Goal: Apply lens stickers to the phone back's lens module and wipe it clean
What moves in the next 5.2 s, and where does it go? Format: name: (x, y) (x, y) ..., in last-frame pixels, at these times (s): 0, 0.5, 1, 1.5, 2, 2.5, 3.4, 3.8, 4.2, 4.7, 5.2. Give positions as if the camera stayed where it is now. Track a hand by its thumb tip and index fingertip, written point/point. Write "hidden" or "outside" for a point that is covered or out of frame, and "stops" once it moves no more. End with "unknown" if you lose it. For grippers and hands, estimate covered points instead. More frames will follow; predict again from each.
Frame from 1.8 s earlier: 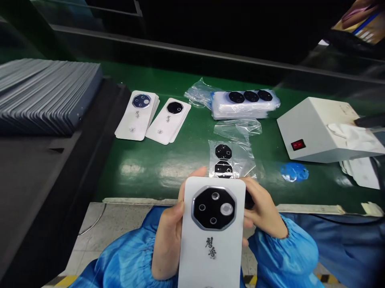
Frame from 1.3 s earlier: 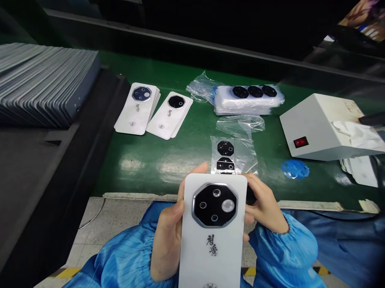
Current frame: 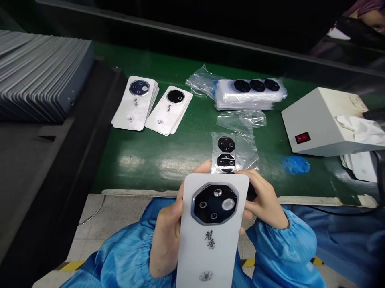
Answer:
white phone back panel: (210, 234) (210, 225) (212, 227) (211, 227) (212, 227) (213, 231) (216, 237) (215, 237) (217, 238) (220, 242) (231, 252)
black octagonal lens sticker: (251, 192) (257, 205) (220, 198) (219, 198) (220, 198) (220, 202) (222, 206) (222, 205) (222, 204) (223, 207) (231, 208)
left hand: (185, 191)/(209, 167) (191, 183)/(205, 160) (199, 183)/(215, 167) (200, 184)/(219, 168) (207, 190)/(219, 169) (212, 200)/(213, 170) (215, 211)/(214, 171) (217, 211)/(208, 167) (217, 213)/(213, 169) (221, 224)/(214, 171) (230, 223)/(226, 190)
right hand: (232, 193)/(234, 175) (253, 218)/(260, 181) (219, 210)/(228, 183) (221, 209)/(225, 184) (222, 208)/(226, 183) (223, 211)/(226, 186) (226, 220)/(229, 189) (225, 220)/(229, 189) (225, 218)/(229, 186) (226, 231)/(233, 188) (249, 200)/(242, 171)

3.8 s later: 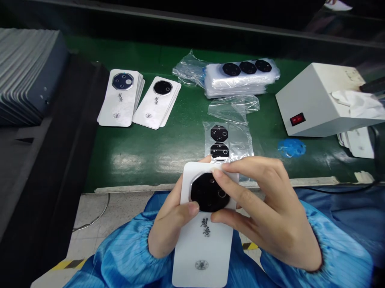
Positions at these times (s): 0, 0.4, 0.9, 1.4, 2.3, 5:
white phone back panel: (205, 223) (205, 224) (207, 227) (215, 232) (222, 245) hidden
black octagonal lens sticker: (210, 192) (210, 191) (209, 192) (214, 189) (221, 197) hidden
left hand: (204, 198)/(198, 157) (205, 200)/(202, 158) (209, 210)/(201, 159) (216, 208)/(212, 176) (225, 227)/(222, 190) unknown
right hand: (214, 206)/(217, 175) (213, 205)/(216, 172) (215, 216)/(219, 173) (235, 183)/(226, 154) (250, 196)/(240, 191) unknown

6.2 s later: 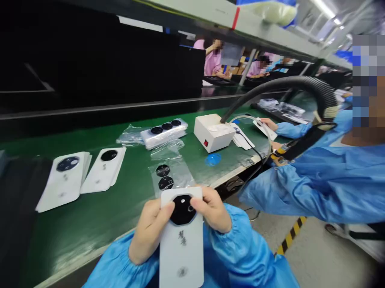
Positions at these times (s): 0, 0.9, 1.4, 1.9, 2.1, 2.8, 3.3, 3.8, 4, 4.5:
white phone back panel: (182, 236) (190, 214) (167, 208) (103, 169) stops
black octagonal lens sticker: (182, 210) (187, 191) (172, 188) (104, 157) stops
white phone back panel: (62, 180) (62, 180) (62, 180) (62, 180) (70, 166) (162, 182) (185, 219) (182, 222) (184, 223) (180, 226)
left hand: (170, 205)/(178, 213) (184, 197)/(185, 208) (171, 196)/(170, 205) (98, 157)/(93, 153) (84, 163)/(71, 158) (172, 185)/(168, 161) (186, 199)/(174, 179) (185, 205)/(166, 179) (187, 210)/(177, 181) (179, 206)/(184, 185)
right hand: (190, 199)/(186, 206) (195, 187)/(192, 197) (169, 193)/(171, 201) (175, 188)/(175, 193) (174, 189)/(175, 195) (185, 183)/(184, 170) (191, 186)/(190, 175) (188, 201)/(178, 193) (193, 189)/(188, 186) (192, 188)/(192, 192)

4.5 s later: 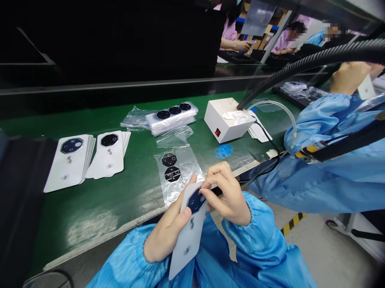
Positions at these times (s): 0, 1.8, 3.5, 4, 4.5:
white phone back panel: (189, 226) (289, 183) (169, 230) (163, 228) (169, 234)
left hand: (188, 203)/(194, 179) (290, 164)/(297, 170) (146, 199)/(179, 180) (148, 197)/(179, 178) (155, 205)/(178, 179)
right hand: (204, 186)/(204, 190) (263, 192)/(266, 185) unknown

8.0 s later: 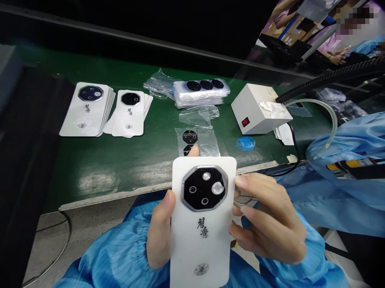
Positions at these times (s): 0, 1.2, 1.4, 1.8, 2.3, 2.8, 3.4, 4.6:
white phone back panel: (202, 223) (198, 222) (200, 225) (200, 225) (201, 223) (201, 223) (201, 226) (170, 207)
left hand: (175, 183)/(197, 153) (169, 186)/(190, 161) (163, 189)/(179, 163) (173, 188)/(194, 162) (176, 183)/(199, 161) (177, 184)/(197, 161) (178, 188)/(205, 162) (148, 168)/(176, 149)
right hand: (244, 224)/(246, 220) (213, 214)/(210, 220) unknown

